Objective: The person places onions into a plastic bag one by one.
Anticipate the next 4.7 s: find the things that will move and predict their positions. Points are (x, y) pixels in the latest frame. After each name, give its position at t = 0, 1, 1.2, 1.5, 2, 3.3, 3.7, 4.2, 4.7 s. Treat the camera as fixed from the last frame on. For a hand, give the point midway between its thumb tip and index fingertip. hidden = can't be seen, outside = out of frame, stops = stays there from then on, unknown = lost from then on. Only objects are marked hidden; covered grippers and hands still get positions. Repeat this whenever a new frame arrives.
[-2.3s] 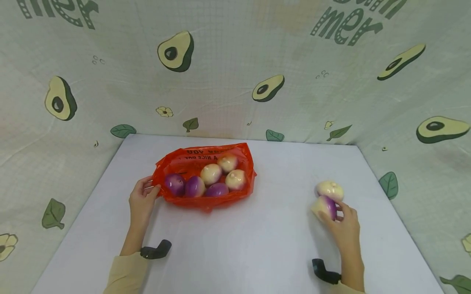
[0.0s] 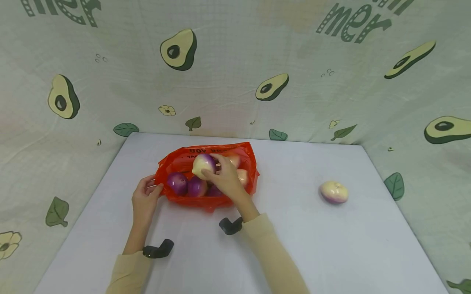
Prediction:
purple and white onion: (205, 167) (187, 167) (189, 167) (185, 165) stops
right hand: (205, 162) (191, 164) (194, 166) (194, 168) (197, 167) (241, 171) (265, 173) (306, 175) (341, 181)

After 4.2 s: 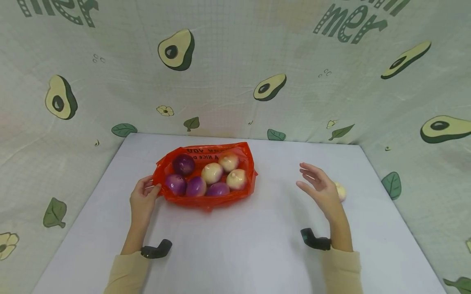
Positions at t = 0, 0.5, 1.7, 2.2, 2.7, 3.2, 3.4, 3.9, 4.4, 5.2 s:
cream onion with purple base: (339, 192) (339, 192) (339, 192) (332, 192) (333, 192) (333, 192) (333, 192) (324, 196) (317, 199) (283, 191)
right hand: (304, 174) (338, 180) (345, 188) (342, 190) (343, 191) (343, 191) (342, 192) (333, 195) (324, 199) (291, 190)

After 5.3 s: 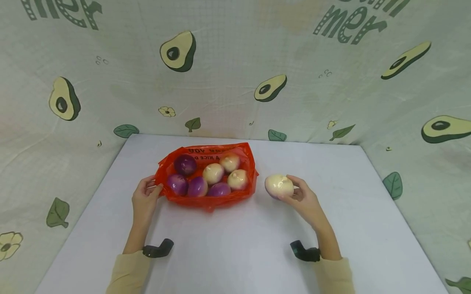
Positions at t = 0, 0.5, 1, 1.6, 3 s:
cream onion with purple base: (279, 186) (242, 178) (212, 178) (194, 175) (196, 174)
right hand: (286, 187) (245, 178) (213, 178) (194, 174) (192, 175)

